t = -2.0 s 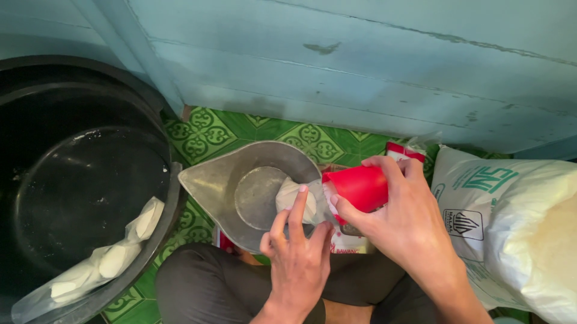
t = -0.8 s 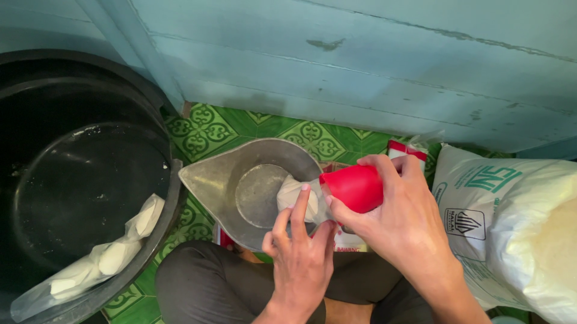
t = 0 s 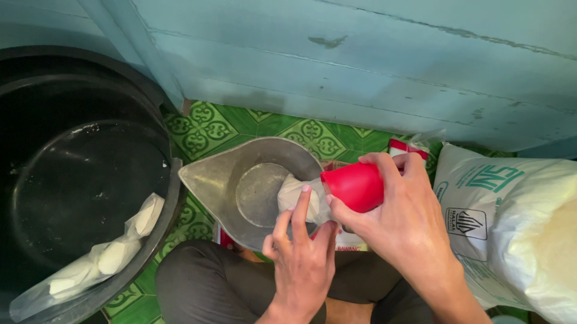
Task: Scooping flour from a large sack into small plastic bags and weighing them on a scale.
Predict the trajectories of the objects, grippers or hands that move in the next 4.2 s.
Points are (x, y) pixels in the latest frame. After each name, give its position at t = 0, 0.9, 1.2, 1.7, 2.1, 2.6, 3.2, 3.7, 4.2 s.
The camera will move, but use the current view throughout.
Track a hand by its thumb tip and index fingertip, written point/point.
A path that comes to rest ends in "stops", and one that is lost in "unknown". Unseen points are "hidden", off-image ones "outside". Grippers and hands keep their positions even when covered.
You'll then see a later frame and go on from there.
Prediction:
red plastic scoop cup: (354, 186) (352, 187) (351, 188) (361, 188) (371, 191) (368, 190) (353, 191) (352, 191) (358, 188)
right hand: (335, 206)/(367, 162) (333, 206)/(366, 162) (332, 208)/(364, 163) (347, 201)/(374, 163) (372, 194)/(389, 163) (358, 204)/(383, 164) (333, 210)/(365, 166) (333, 209)/(366, 163) (336, 205)/(370, 164)

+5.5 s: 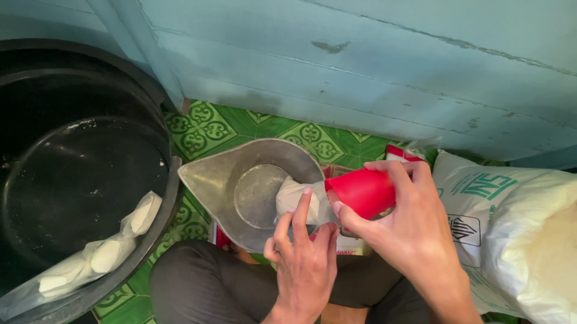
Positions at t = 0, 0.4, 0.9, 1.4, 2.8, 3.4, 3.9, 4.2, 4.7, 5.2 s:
red plastic scoop cup: (362, 192) (358, 192) (355, 192) (362, 194) (356, 195) (351, 194) (354, 192) (372, 198) (392, 199) (364, 196)
right hand: (340, 211)/(373, 169) (337, 213)/(369, 168) (335, 214)/(368, 166) (360, 204)/(376, 170) (336, 218)/(364, 170) (335, 218)/(361, 168) (340, 215)/(363, 169) (381, 208)/(390, 170) (410, 203)/(408, 171) (351, 220)/(374, 169)

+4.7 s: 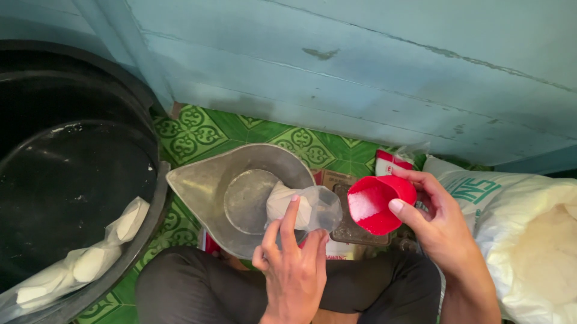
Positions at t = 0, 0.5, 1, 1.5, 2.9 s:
red plastic scoop cup: (380, 202) (352, 199) (335, 199) (346, 197) (338, 202)
small clear plastic bag of flour: (300, 207) (292, 206) (287, 206) stops
right hand: (396, 206)/(395, 175) (339, 223)/(361, 173) (320, 225)/(344, 174) (333, 219)/(358, 172) (324, 232)/(347, 182)

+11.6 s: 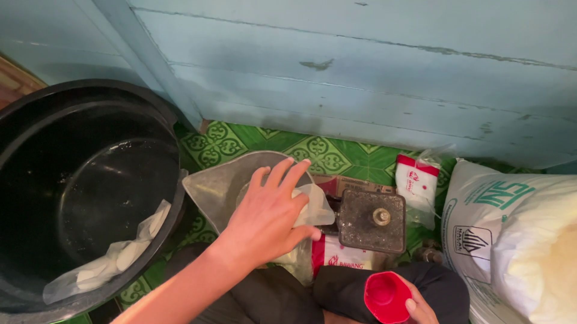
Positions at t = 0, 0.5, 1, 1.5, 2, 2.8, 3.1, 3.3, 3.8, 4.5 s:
red plastic scoop cup: hidden (386, 295) (388, 297) (385, 297) (386, 297) (383, 296) (392, 296) (398, 295) (430, 282) outside
small clear plastic bag of flour: (309, 204) (303, 212) (297, 220) (305, 214) (307, 215) (290, 206) (296, 210) (307, 211) (307, 211) hidden
left hand: (310, 232)/(294, 208) (303, 246)/(294, 238) (296, 203)/(315, 181) (295, 195)/(304, 186) (303, 179)/(316, 177) (332, 215)/(319, 208) (346, 223)/(341, 213) (368, 268)/(368, 249) (385, 318)/(386, 295) (354, 298)/(350, 289)

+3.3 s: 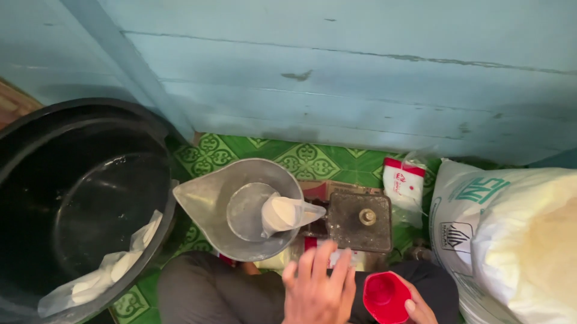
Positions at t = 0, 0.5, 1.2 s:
red plastic scoop cup: (387, 296) (411, 280) outside
left hand: (347, 267)/(345, 248) (377, 321)/(377, 298) (347, 303)/(344, 294)
right hand: (408, 305)/(389, 275) (436, 290)/(418, 255) outside

